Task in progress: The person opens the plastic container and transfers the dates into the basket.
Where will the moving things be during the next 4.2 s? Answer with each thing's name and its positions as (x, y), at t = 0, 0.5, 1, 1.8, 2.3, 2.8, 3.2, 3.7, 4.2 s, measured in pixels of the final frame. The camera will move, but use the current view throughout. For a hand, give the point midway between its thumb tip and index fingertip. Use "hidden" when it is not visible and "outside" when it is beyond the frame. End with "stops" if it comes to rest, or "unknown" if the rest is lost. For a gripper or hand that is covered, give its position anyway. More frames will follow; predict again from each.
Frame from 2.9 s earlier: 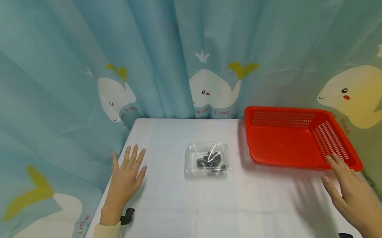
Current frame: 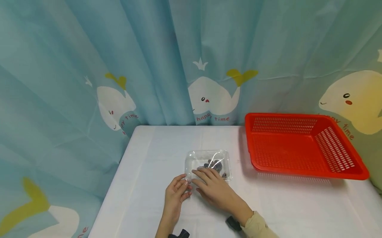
right hand: (194, 186) (193, 183) (192, 181) (191, 181) (190, 178) (189, 179) (188, 180) (190, 181) (187, 178)

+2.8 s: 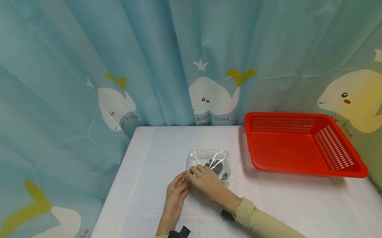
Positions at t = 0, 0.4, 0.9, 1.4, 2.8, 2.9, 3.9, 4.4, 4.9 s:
right hand: (190, 179) (189, 180) (191, 181) (189, 178) (217, 181) (218, 180) (235, 179) (234, 179) (231, 179)

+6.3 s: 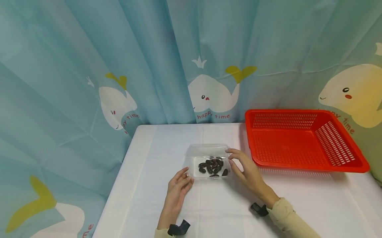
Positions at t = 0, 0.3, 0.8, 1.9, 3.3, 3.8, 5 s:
right hand: (230, 161) (229, 152) (227, 138) (226, 142) (226, 146) (219, 149) (215, 163)

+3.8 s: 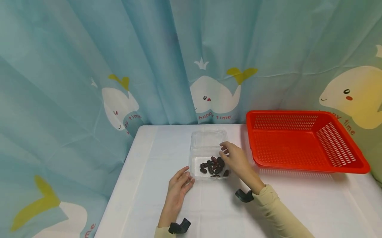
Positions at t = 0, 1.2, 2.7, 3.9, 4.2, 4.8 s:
dark brown date: (221, 161) hidden (213, 163) (243, 132) (252, 126) (256, 128)
right hand: (221, 150) (217, 164) (215, 165) (242, 128) (251, 122) (256, 124)

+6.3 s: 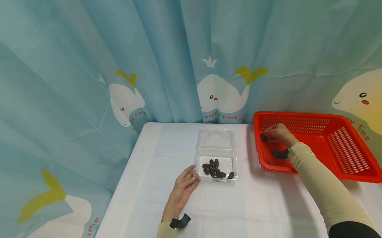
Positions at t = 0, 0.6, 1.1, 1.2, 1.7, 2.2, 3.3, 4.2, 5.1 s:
right hand: (266, 133) (260, 123) (246, 133) (241, 137) (226, 155) (216, 164) stops

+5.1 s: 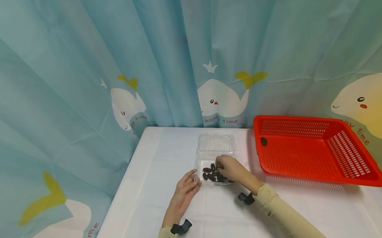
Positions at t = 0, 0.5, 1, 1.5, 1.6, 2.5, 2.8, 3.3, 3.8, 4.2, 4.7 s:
dark reddish-brown date: (218, 166) (218, 164) (225, 155) (241, 141) (245, 138) (263, 134) (267, 134) (271, 139) (273, 142) stops
right hand: (218, 169) (217, 164) (223, 153) (239, 139) (243, 136) (262, 129) (266, 130) (271, 137) (273, 141) stops

